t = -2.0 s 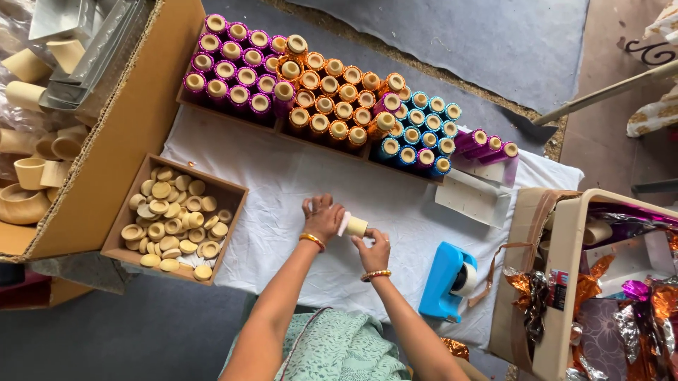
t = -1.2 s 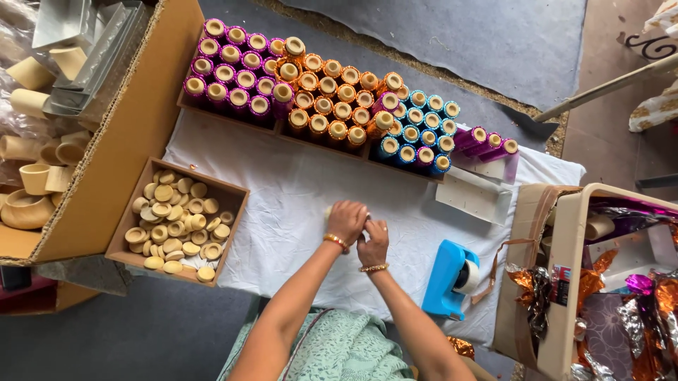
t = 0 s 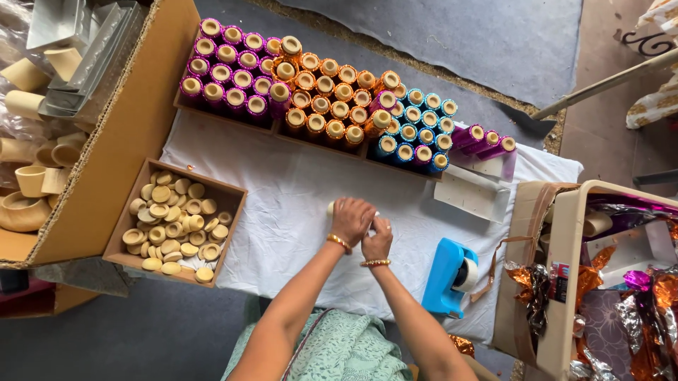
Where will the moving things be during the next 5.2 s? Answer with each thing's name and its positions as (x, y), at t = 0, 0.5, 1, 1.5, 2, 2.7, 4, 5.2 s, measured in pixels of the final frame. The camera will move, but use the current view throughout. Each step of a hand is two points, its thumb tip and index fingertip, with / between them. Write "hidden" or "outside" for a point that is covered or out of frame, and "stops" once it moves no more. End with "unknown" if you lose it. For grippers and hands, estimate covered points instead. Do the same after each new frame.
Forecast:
pale wooden cylinder cup: (347, 214) (353, 218) (359, 223) (359, 227) (359, 225) (353, 226) (343, 213) (358, 225)
small white wiping cloth: (375, 215) (367, 217) (360, 218) (352, 220) (352, 218) hidden (368, 214) hidden
left hand: (369, 212)/(368, 210) (366, 211)/(365, 213) (355, 210)/(353, 210) (354, 212)/(354, 211) (353, 210)/(353, 209) (346, 210)/(345, 212) (362, 203)/(361, 209) (357, 217)/(356, 214)

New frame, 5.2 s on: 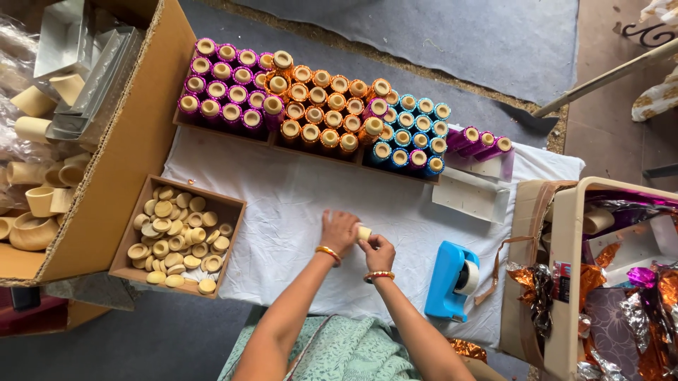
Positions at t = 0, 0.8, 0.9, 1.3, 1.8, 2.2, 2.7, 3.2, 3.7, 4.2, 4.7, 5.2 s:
pale wooden cylinder cup: (361, 232) (351, 221) (363, 225) (354, 219) (339, 211) hidden hidden hidden (335, 219) (335, 221) (333, 218) (331, 215)
small white wiping cloth: hidden (374, 218) (366, 219) (324, 203) (329, 204) (354, 216) (342, 212) (343, 223) (333, 224) (341, 220) stops
left hand: (359, 223)/(358, 220) (369, 212)/(370, 218) (360, 212)/(359, 218) (314, 193)/(326, 193) (345, 213)/(334, 201) (345, 224)/(352, 222) (341, 226)/(339, 212) (336, 235)/(343, 231) (335, 229)/(323, 217) (335, 234)/(343, 231) (343, 225)/(327, 218) (346, 223)/(341, 214)
right hand: (362, 240)/(366, 239) (363, 235)/(363, 229) (360, 237)/(364, 232) (354, 226)/(365, 218) (340, 214)/(343, 201) (346, 211)/(346, 205) (338, 216)/(342, 207) (334, 221)/(336, 215) (334, 220)/(334, 212) (332, 220)/(333, 214) (332, 219)/(333, 211) (327, 217)/(331, 207)

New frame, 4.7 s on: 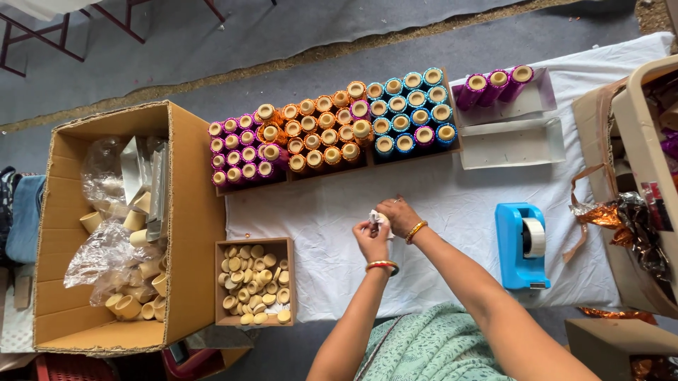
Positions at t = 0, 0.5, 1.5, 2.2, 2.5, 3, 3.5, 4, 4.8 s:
pale wooden cylinder cup: (382, 218) (379, 216) hidden (388, 225) (386, 220) (384, 216) (388, 214) (402, 201) hidden
small white wiping cloth: (378, 221) (376, 220) (375, 222) (378, 221) (379, 221) (381, 219) (385, 217) (357, 217) (390, 200)
left hand: (387, 223)/(370, 222) (388, 220)/(379, 214) (383, 221)/(378, 216) (393, 234)/(396, 227) (387, 220)/(384, 215) (388, 218)/(385, 213) (389, 217)/(387, 212) (356, 219)/(352, 212) (401, 212)/(397, 212)
right hand: (381, 220)/(378, 212) (377, 219)/(377, 208) (376, 220)/(377, 215) (386, 224)/(383, 217) (383, 218)/(382, 210) (381, 217)/(381, 209) (382, 214)/(384, 207) (392, 214)/(398, 194) (393, 213)/(394, 209)

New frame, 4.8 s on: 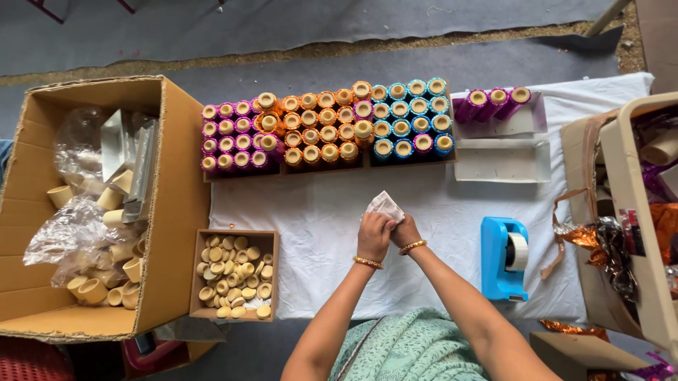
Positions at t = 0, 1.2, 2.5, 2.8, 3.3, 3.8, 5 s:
small white wiping cloth: (385, 207) hidden hidden (369, 217) (379, 216) (395, 211) (389, 203)
left hand: (394, 221)/(391, 221) (396, 233)/(402, 214) (399, 216)/(402, 197) (406, 231)/(415, 211) (390, 214)/(362, 202) (401, 225)/(403, 203) (396, 217)/(402, 197)

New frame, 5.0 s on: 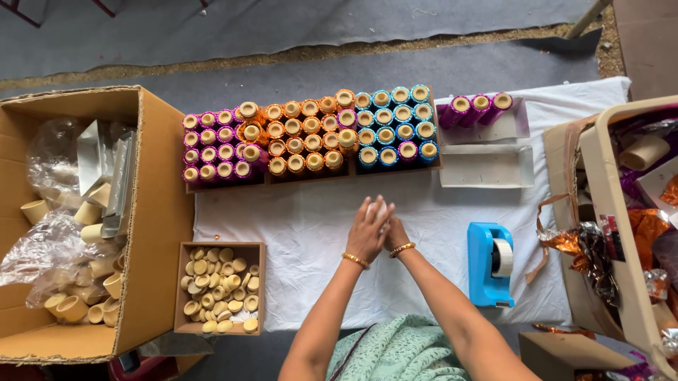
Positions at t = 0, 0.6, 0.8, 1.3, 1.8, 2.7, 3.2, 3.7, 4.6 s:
pale wooden cylinder cup: hidden hidden hidden hidden (380, 223) (371, 244) (372, 224) (378, 237) (369, 245)
small white wiping cloth: (378, 213) (371, 220) (369, 223) (364, 230) (360, 236) hidden hidden (367, 237) (352, 246)
left hand: (386, 226)/(391, 207) (377, 230)/(378, 207) (386, 217)/(388, 202) (384, 228)/(387, 208) (359, 246)/(363, 230) (366, 220)/(366, 226) (360, 221)/(365, 219) (369, 234)/(371, 227) (352, 241)/(355, 236)
right hand: (375, 225)/(374, 217) (369, 227)/(371, 211) (375, 222)/(376, 212) (374, 226)/(374, 211) (371, 229)/(374, 212) (371, 256)/(369, 232) (370, 238)/(374, 236) (379, 248)/(386, 243) (374, 255)/(382, 251)

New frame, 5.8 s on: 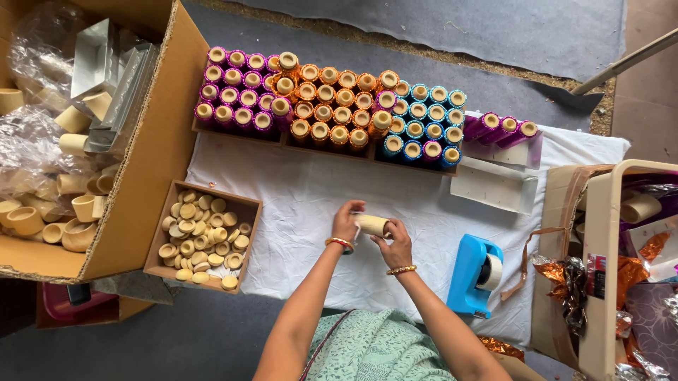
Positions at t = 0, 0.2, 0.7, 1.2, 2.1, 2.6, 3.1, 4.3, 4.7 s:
small white wiping cloth: (356, 224) (362, 217) (372, 220) (381, 222) (387, 223) (390, 222) (397, 224) (373, 225) (363, 224)
left hand: (352, 217)/(363, 203) (354, 209)/(358, 191) (378, 222)/(382, 201) (375, 220)/(379, 212) (380, 223)/(387, 216) (384, 223)/(388, 216) (390, 226)/(395, 217) (374, 219)/(381, 218) (357, 215)/(365, 224)
right hand: (371, 235)/(381, 227) (372, 235)/(381, 225) (380, 231)/(380, 223) (378, 233)/(379, 225) (377, 237)/(381, 228) (382, 237)/(386, 232) (385, 236)/(390, 232) (383, 241)/(389, 232) (377, 245)/(383, 242)

